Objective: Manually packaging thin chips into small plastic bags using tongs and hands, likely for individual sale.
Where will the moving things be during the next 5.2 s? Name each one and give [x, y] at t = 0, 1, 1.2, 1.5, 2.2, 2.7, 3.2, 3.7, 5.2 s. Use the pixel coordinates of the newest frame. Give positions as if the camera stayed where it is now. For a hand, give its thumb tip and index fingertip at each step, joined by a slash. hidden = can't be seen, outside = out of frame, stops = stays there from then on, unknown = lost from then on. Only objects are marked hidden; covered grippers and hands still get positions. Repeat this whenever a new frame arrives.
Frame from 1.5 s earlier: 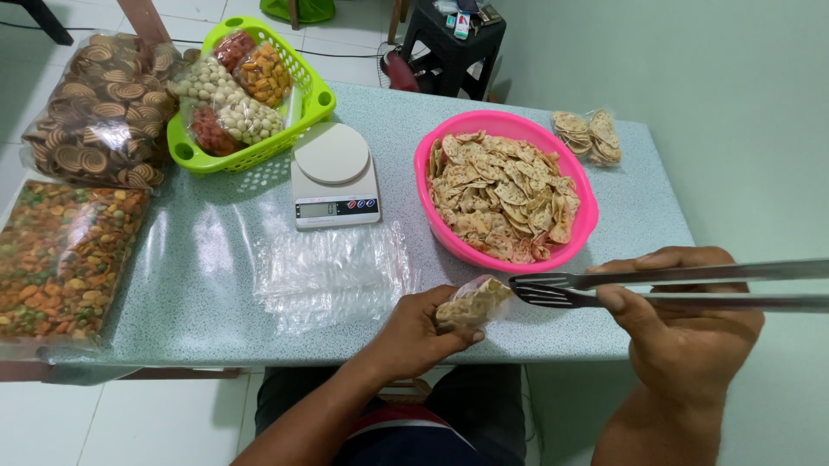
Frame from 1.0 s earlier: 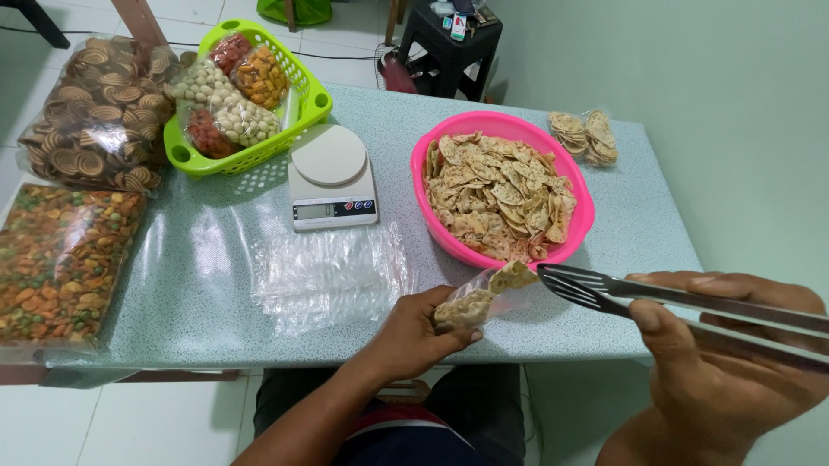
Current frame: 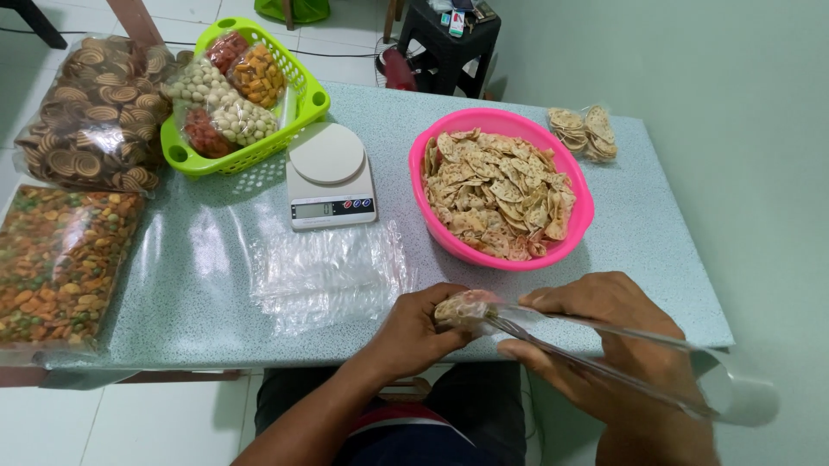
metal tongs: [622, 357] [569, 292] [537, 274] [537, 280] [634, 295] [614, 298] [620, 299] [612, 300] [613, 293]
small clear bag of chips: [469, 309] [473, 305] [467, 306] [470, 307] [450, 308] [329, 149] stops
left hand: [476, 335]/[480, 302] [479, 339]/[481, 297] [482, 343]/[480, 296] [478, 335]/[482, 299] [463, 291]/[469, 281] [296, 122]/[289, 118] [307, 143]/[277, 140] [334, 195]/[330, 188] [245, 243]/[235, 290]
right hand: [502, 345]/[546, 303] [515, 301]/[510, 296] [510, 298]/[513, 300] [508, 304]/[514, 305] [598, 291]/[586, 286] [617, 274]/[602, 282] [623, 280]/[608, 282] [623, 280]/[606, 283] [632, 283]/[583, 291]

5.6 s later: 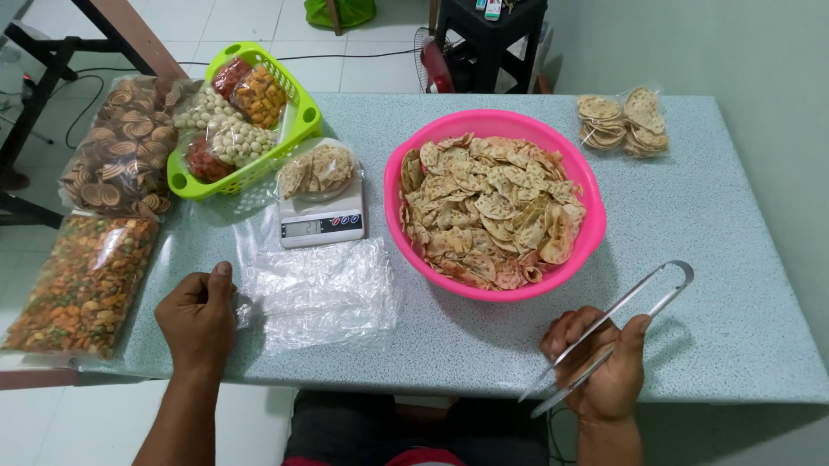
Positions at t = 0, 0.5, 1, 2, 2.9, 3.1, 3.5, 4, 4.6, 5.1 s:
metal tongs: [611, 334] [606, 332] [611, 325] [587, 328] [616, 345] [616, 347] [602, 337] [599, 334] [599, 337] [606, 348]
small clear bag of chips: [316, 171] [316, 171] [316, 171] [290, 185] [299, 185] [296, 185] [297, 186] [297, 184] [298, 185] [300, 175]
left hand: [223, 267]/[224, 310] [219, 266]/[227, 297] [245, 214]/[247, 214] [234, 208]/[243, 216] [243, 211]/[245, 214] [242, 209]/[244, 217] [239, 208]/[241, 223] [237, 209]/[242, 221] [250, 196]/[257, 206] [233, 173]/[261, 172]
right hand: [647, 317]/[571, 342] [640, 314]/[568, 338] [648, 312]/[572, 329] [629, 321]/[557, 325] [656, 325]/[577, 347] [656, 328]/[579, 348] [639, 315]/[563, 333] [640, 315]/[562, 331] [631, 316]/[561, 335] [560, 342]/[558, 365]

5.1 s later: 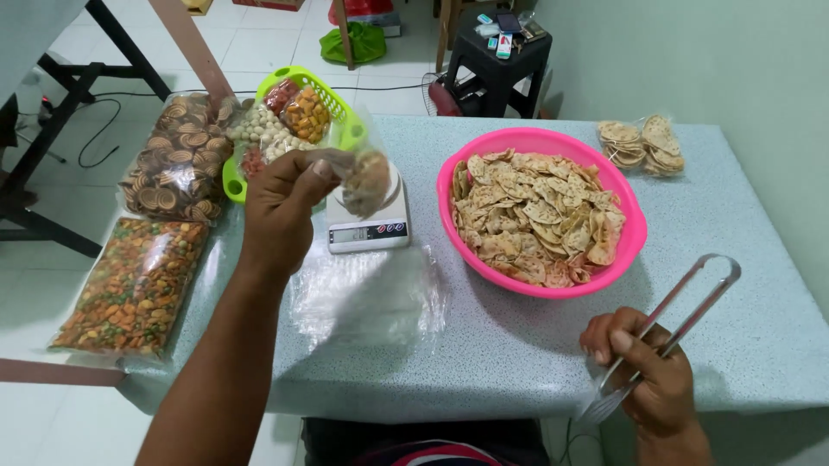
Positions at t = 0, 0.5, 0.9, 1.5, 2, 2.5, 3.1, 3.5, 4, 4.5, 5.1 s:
metal tongs: [662, 335] [565, 305] [606, 300] [685, 238] [748, 203] [748, 215] [669, 175] [579, 178] [651, 172] [756, 190] [705, 178]
small clear bag of chips: [365, 179] [461, 358] [481, 341] [463, 331] [461, 323] [468, 331] [471, 335] [469, 335] [469, 334] [479, 332] [491, 338]
left hand: [323, 169]/[344, 171] [445, 302]/[454, 317] [500, 382]/[500, 340] [480, 366]/[476, 326] [484, 348]/[478, 333] [484, 356]/[480, 319] [481, 374]/[484, 337] [482, 372]/[481, 336] [485, 368]/[486, 329] [498, 365]/[498, 329] [503, 375]/[504, 338]
right hand: [616, 332]/[614, 354] [491, 337]/[524, 338] [510, 321]/[544, 324] [744, 248]/[632, 260] [766, 161]/[732, 152] [777, 194]/[727, 189] [646, 180]/[648, 173] [522, 196]/[560, 185] [582, 181]/[621, 171] [721, 187]/[758, 166] [625, 247]/[635, 212]

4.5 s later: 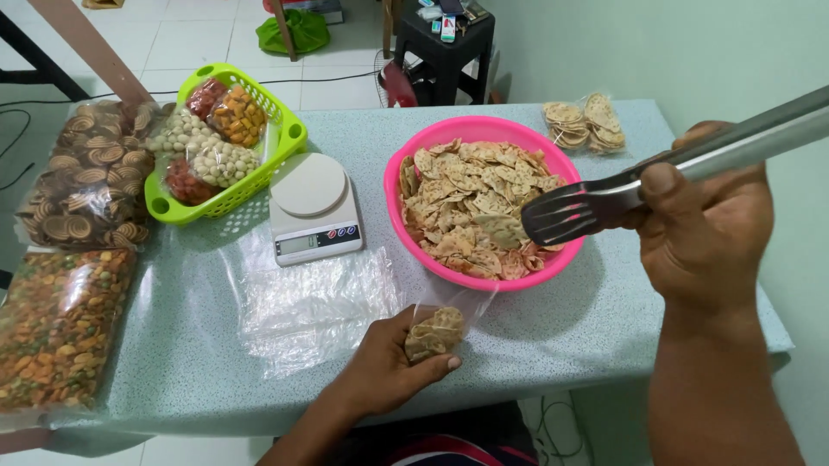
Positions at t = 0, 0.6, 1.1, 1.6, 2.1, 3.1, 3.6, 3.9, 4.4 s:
metal tongs: [680, 168] [631, 162] [620, 208] [661, 292] [642, 304] [635, 307] [631, 309] stops
small clear bag of chips: [437, 330] [449, 335] [444, 331] [407, 317] [295, 159] [296, 190] stops
left hand: [457, 363]/[455, 325] [462, 372]/[461, 333] [457, 370]/[455, 310] [427, 344]/[424, 307] [308, 147]/[310, 134] [265, 179]/[238, 189] [229, 206]/[195, 215] [230, 208]/[207, 226] [209, 215]/[218, 247]
right hand: [649, 168]/[681, 145] [564, 236]/[571, 199] [567, 257]/[578, 212] [707, 288]/[679, 262] [664, 302]/[645, 286] [657, 301]/[638, 287] stops

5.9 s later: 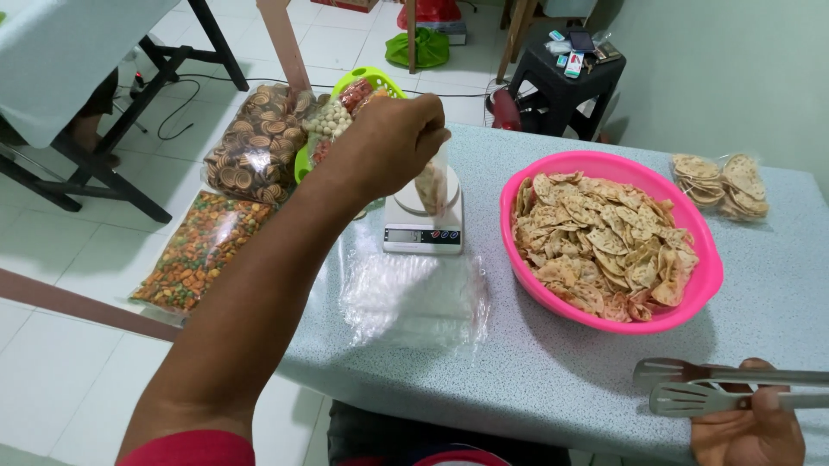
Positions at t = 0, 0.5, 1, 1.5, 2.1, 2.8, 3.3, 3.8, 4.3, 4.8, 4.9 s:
metal tongs: [738, 388] [763, 396] [640, 358] [710, 371] outside [814, 182] outside outside outside [645, 324] [665, 324]
small clear bag of chips: [433, 181] [459, 306] [522, 366] [543, 383] [529, 366] [531, 367] [530, 363] [545, 357] stops
left hand: [443, 133]/[429, 139] [506, 293]/[525, 271] [536, 408]/[517, 293] [558, 422]/[561, 387] [551, 405]/[545, 380] [550, 405]/[548, 379] [551, 401]/[553, 372] [558, 389]/[565, 351] [557, 390]/[560, 358] stops
right hand: [761, 395]/[748, 369] [665, 403]/[691, 400] [554, 372]/[596, 361] [628, 393]/[647, 372] outside [793, 164]/[815, 171] outside outside outside/[827, 260] [608, 352]/[630, 367] [615, 350]/[637, 364]

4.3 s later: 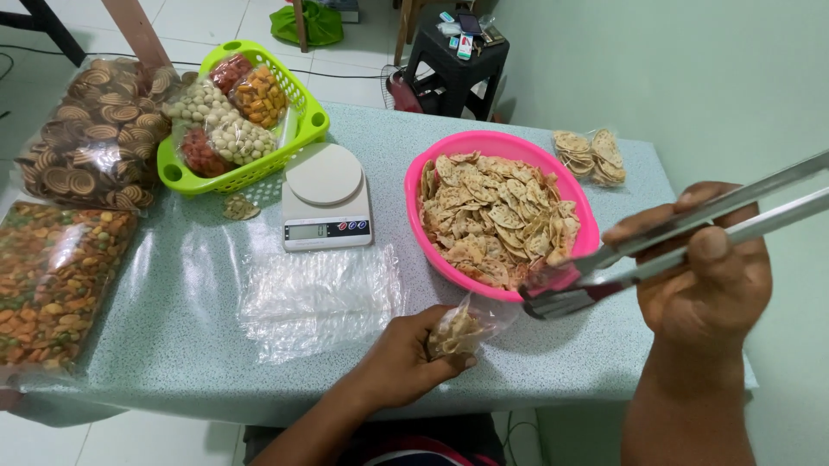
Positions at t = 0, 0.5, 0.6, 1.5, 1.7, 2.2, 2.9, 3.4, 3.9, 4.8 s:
metal tongs: [680, 241] [541, 289] [557, 286] [695, 183] [679, 177] [659, 185] [689, 183] [659, 164] [604, 183] [631, 233]
left hand: [472, 364]/[472, 332] [472, 365]/[475, 335] [472, 365]/[475, 336] [466, 364]/[466, 341] [467, 365]/[467, 340] [467, 363]/[463, 347] [465, 363]/[462, 349] [465, 364]/[461, 349] [466, 365]/[464, 342] [463, 365]/[462, 336]
right hand: [695, 238]/[672, 214] [513, 321]/[532, 330] [518, 317]/[538, 327] [645, 163]/[640, 173] [605, 177]/[644, 160] [608, 182]/[625, 173] [634, 176]/[653, 164] [609, 158]/[627, 153] [543, 172]/[556, 179] [608, 248]/[612, 213]

